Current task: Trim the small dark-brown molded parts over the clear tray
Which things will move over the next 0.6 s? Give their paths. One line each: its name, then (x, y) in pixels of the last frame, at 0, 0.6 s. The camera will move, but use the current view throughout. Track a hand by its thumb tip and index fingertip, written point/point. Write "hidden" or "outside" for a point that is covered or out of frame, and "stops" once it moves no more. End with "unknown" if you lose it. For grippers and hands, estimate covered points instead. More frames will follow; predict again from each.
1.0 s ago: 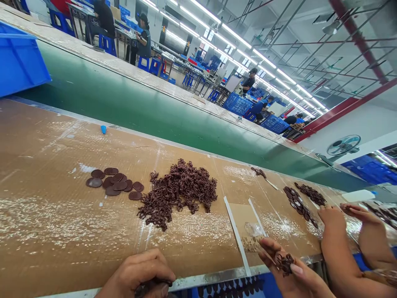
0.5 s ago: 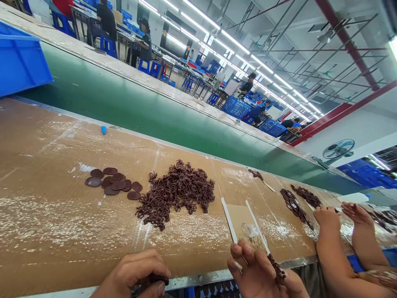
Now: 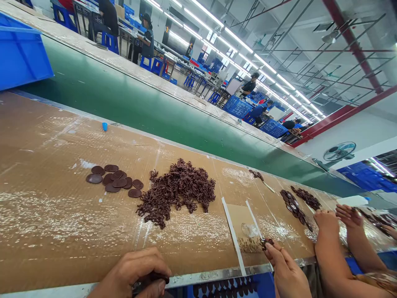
small dark-brown ornate molded part: (267, 243) (262, 236)
right hand: (265, 241)/(264, 241) (260, 234)/(260, 237)

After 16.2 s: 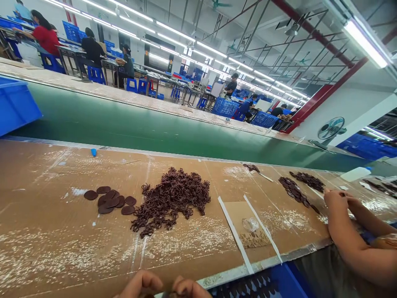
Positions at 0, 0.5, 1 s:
small dark-brown ornate molded part: hidden (271, 232) (265, 226)

